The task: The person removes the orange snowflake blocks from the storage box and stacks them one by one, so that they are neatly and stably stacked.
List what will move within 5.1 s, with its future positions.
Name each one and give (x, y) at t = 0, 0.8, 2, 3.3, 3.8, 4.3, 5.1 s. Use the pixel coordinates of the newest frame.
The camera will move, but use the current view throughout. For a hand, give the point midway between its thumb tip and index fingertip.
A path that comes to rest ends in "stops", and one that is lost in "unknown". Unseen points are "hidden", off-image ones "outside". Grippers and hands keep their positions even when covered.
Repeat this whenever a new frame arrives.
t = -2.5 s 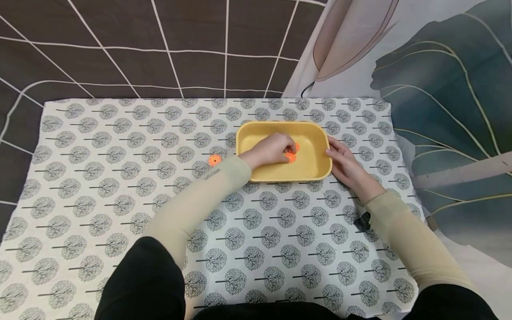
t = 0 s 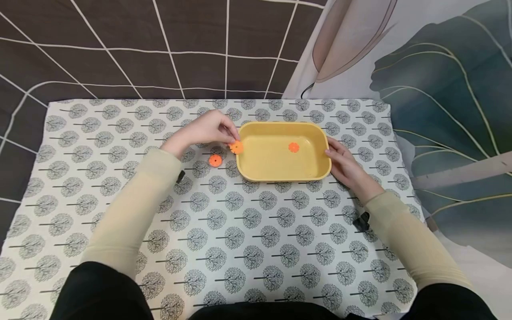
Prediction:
orange snowflake block: (236, 148) (217, 156) stops
left hand: (239, 141) (218, 150) (216, 154) (247, 134) (271, 136) (286, 138) (296, 145)

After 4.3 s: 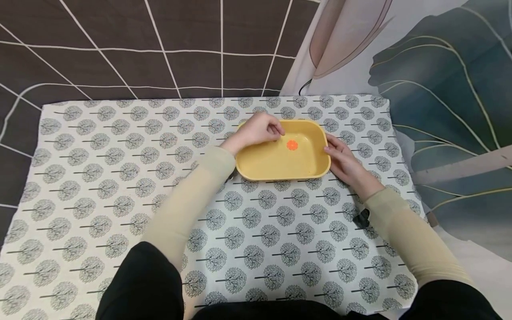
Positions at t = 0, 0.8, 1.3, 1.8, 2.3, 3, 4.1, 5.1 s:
orange snowflake block: (292, 145) (292, 145) (292, 145) (291, 148) (289, 151) (286, 152) (261, 146) (214, 157)
left hand: (285, 135) (295, 143) (297, 144) (296, 147) (295, 150) (294, 148) (263, 141) (215, 151)

